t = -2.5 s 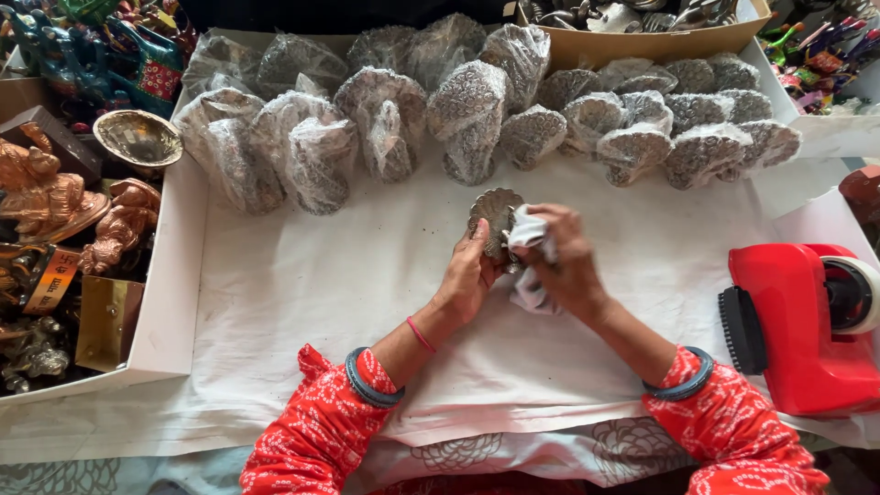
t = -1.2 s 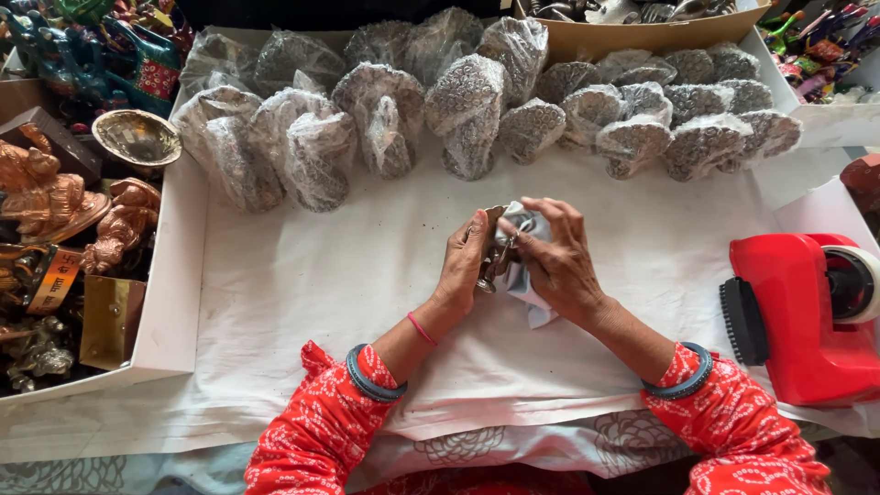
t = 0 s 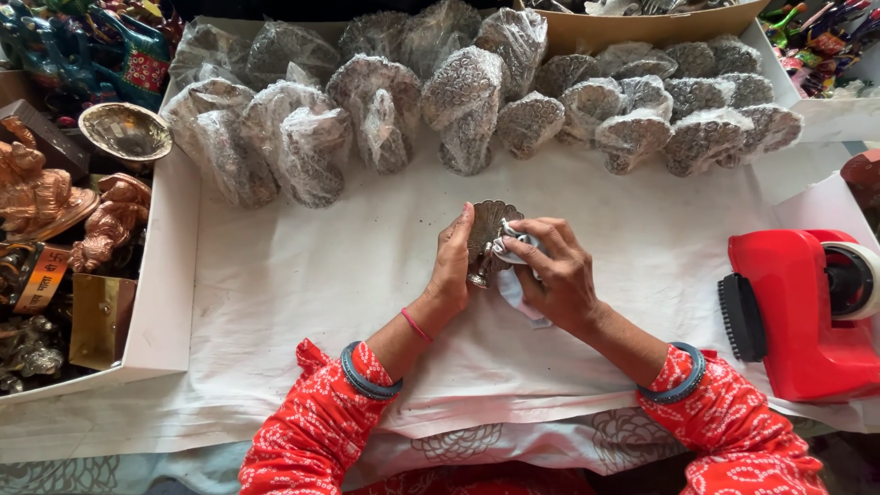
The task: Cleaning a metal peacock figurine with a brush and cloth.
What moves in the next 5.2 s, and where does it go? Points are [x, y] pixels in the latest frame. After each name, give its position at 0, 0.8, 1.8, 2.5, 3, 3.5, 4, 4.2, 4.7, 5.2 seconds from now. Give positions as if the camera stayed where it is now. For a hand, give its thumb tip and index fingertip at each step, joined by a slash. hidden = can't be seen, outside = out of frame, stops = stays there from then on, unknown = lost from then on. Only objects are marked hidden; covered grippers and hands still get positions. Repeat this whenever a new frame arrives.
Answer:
metal peacock figurine: [488, 237] [485, 233] [475, 214] [496, 214] [501, 242] [490, 233] [509, 233] [526, 215] [525, 262] [515, 234]
white cleaning cloth: [518, 272] [504, 268] [516, 275] [513, 265] [533, 254] [527, 260] [542, 272] [546, 266] [543, 231] [557, 248]
left hand: [466, 204]/[496, 213] [460, 207]/[488, 213] [460, 206]/[478, 197] [480, 215]/[487, 195] [475, 211]/[503, 219] [463, 202]/[492, 212] [481, 209]/[500, 221] [502, 230]/[506, 226] [515, 248]/[514, 248] [497, 233]/[495, 236]
right hand: [519, 263]/[505, 241] [509, 273]/[496, 253] [520, 263]/[512, 252] [503, 277]/[491, 257] [536, 241]/[524, 215] [526, 249]/[515, 226] [547, 225]/[542, 215] [564, 207]/[559, 201] [546, 248]/[525, 237] [568, 243]/[542, 230]

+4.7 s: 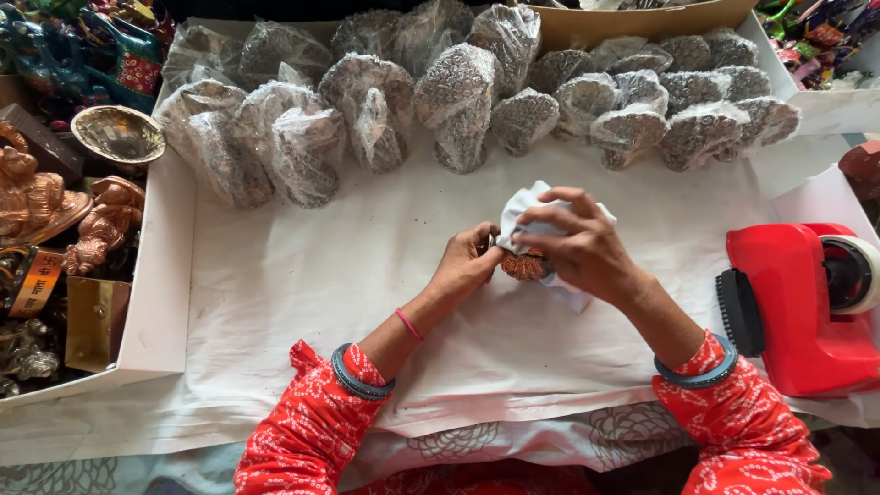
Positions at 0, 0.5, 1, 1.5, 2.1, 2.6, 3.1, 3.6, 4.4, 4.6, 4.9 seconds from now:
metal peacock figurine: [520, 258] [509, 230] [495, 227] [493, 200] [472, 254] [460, 237] [453, 234] [461, 240] [456, 226] [480, 206] [472, 220]
white cleaning cloth: [536, 227] [551, 244] [532, 211] [521, 234] [499, 249] [486, 253] [484, 267] [488, 273] [466, 269] [474, 266] [495, 262]
left hand: [509, 244]/[508, 245] [490, 229]/[489, 232] [476, 215]/[478, 224] [461, 207]/[470, 217] [483, 226]/[492, 252] [468, 214]/[502, 218] [462, 219]/[484, 218] [459, 227]/[481, 226] [466, 231]/[483, 232] [476, 231]/[494, 231] [480, 216]/[500, 220]
right hand: [540, 243]/[518, 233] [562, 238]/[535, 226] [526, 247]/[504, 220] [512, 263]/[492, 247] [499, 283]/[488, 259] [480, 232]/[469, 197] [483, 254]/[474, 219] [482, 272]/[479, 251] [471, 300]/[447, 294] [482, 279]/[459, 268] [503, 222]/[496, 189]

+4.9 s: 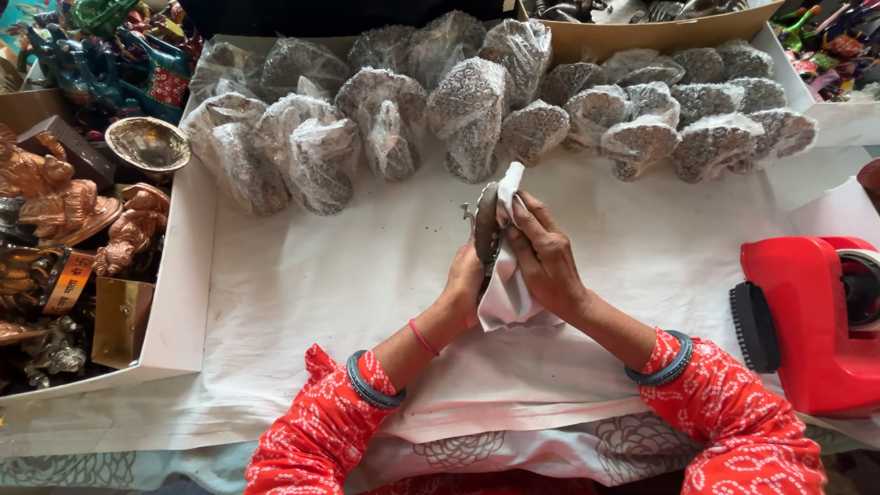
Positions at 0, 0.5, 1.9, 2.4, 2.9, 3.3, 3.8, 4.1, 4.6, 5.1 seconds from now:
metal peacock figurine: [485, 227] [479, 216] [498, 204] [475, 214] [467, 212] [491, 210] [479, 211] [481, 222] stops
white cleaning cloth: [506, 268] [482, 272] [533, 273] [503, 262] [497, 274] [505, 264] [508, 258] [505, 242] [526, 253] [523, 261]
left hand: [493, 223]/[514, 227] [480, 225]/[503, 229] [475, 220]/[484, 209] [464, 207]/[479, 199] [441, 206]/[452, 197] [476, 208]/[502, 197] [441, 197]/[492, 196] [456, 206]/[504, 201] [459, 204]/[503, 204] [455, 199]/[496, 198]
right hand: [514, 229]/[508, 197] [486, 285]/[466, 272] [531, 207]/[522, 211] [509, 230]/[497, 200] [510, 263]/[489, 248] [515, 234]/[505, 204] [527, 229]/[514, 210] [485, 258]/[485, 218] [548, 220]/[527, 201] [525, 239]/[508, 213]

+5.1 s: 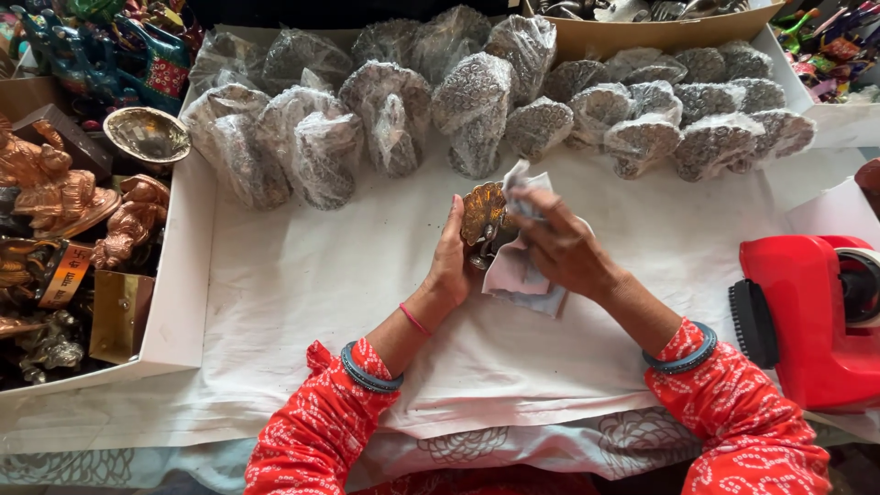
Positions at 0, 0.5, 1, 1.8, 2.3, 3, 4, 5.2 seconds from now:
metal peacock figurine: [487, 220] [489, 228] [491, 229] [477, 211] [483, 217] [478, 201] [483, 198] [507, 203]
white cleaning cloth: [523, 258] [525, 263] [532, 252] [507, 247] [514, 243] [507, 239] [524, 259] [522, 267]
left hand: [454, 197]/[496, 197] [460, 196]/[501, 216] [463, 196]/[501, 224] [441, 197]/[491, 204] [455, 197]/[497, 213] [451, 196]/[488, 191] [460, 205]/[477, 178] [489, 218]/[498, 181]
right hand: [524, 237]/[508, 211] [529, 233]/[509, 213] [541, 229]/[521, 192] [523, 252]/[496, 203] [527, 245]/[505, 205] [516, 252]/[496, 235] [546, 230]/[528, 211] [516, 230]/[518, 205]

